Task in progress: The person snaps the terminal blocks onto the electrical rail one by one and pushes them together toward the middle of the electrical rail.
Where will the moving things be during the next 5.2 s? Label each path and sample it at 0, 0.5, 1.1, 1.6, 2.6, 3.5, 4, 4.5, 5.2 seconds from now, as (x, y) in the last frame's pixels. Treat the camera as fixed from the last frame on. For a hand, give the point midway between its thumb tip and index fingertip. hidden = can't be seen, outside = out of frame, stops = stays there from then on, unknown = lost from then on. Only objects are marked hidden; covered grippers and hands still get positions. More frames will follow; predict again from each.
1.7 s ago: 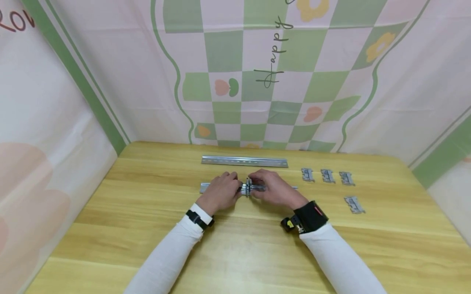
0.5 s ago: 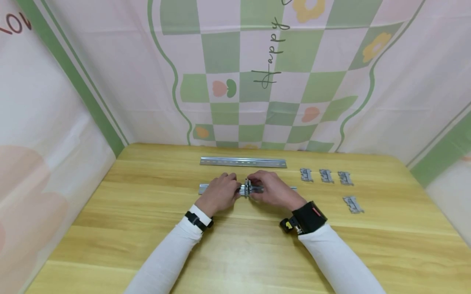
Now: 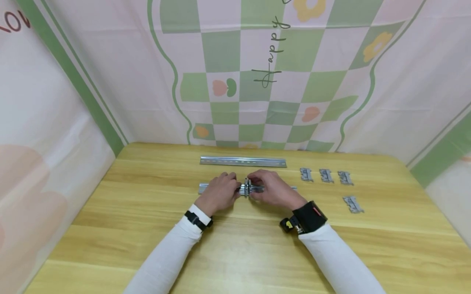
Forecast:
right hand: (258, 186) (258, 187) (257, 187) (257, 187) (272, 187) (307, 189) (324, 190) (338, 193) (348, 201)

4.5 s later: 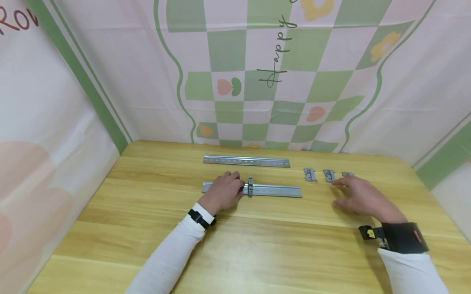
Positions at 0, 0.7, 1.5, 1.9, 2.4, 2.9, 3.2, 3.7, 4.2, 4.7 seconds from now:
gray terminal block: (357, 205) (357, 205) (356, 203) (355, 202) (355, 202) (352, 197) (349, 195) (345, 195) (337, 194) (327, 192)
right hand: (342, 194) (352, 202) (360, 206) (361, 206) (361, 204) (356, 200) (354, 197) (351, 197) (343, 195) (335, 194)

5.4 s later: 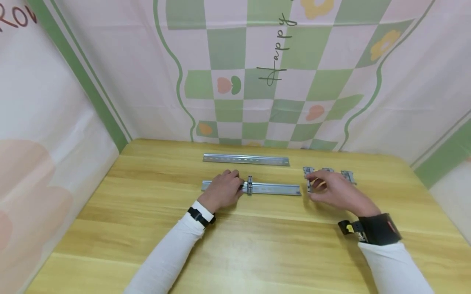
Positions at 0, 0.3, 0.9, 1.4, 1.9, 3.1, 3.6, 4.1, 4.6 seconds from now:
gray terminal block: (309, 186) (302, 186) (292, 186) (282, 186) (271, 185) (259, 185) (257, 185) stops
right hand: (317, 187) (310, 186) (301, 185) (290, 184) (279, 183) (269, 182) (266, 182) stops

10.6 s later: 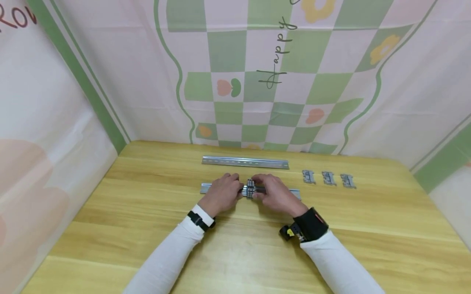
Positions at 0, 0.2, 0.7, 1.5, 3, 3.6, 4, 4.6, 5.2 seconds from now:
metal DIN rail: (251, 192) (251, 192) (251, 191) (250, 191) (250, 192) (250, 191) (250, 192) (248, 191) (241, 188)
gray terminal block: (248, 189) (248, 189) (248, 189) (248, 189) (248, 189) (249, 190) (248, 189) (246, 189) (239, 185)
gray terminal block: (250, 189) (250, 189) (250, 189) (250, 189) (250, 189) (251, 190) (250, 189) (248, 189) (241, 185)
right hand: (261, 187) (261, 187) (261, 187) (264, 188) (263, 192) (263, 192) (266, 192) (270, 191) (272, 190)

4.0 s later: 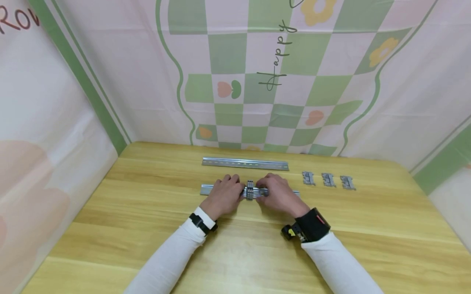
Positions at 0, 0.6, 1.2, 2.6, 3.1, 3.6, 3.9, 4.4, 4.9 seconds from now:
metal DIN rail: (249, 193) (248, 193) (241, 189) (211, 179) (202, 175) stops
gray terminal block: (248, 190) (246, 190) (239, 186) (208, 175) (198, 173) stops
gray terminal block: (250, 190) (248, 190) (241, 186) (210, 175) (200, 173) stops
gray terminal block: (252, 190) (250, 190) (243, 186) (212, 175) (202, 173) stops
left hand: (254, 194) (252, 194) (245, 190) (214, 179) (205, 176) (201, 176) (201, 176) (203, 176) (204, 170)
right hand: (266, 194) (270, 192) (272, 191) (277, 188) (278, 188) (280, 187) (280, 187) (281, 187) (285, 184)

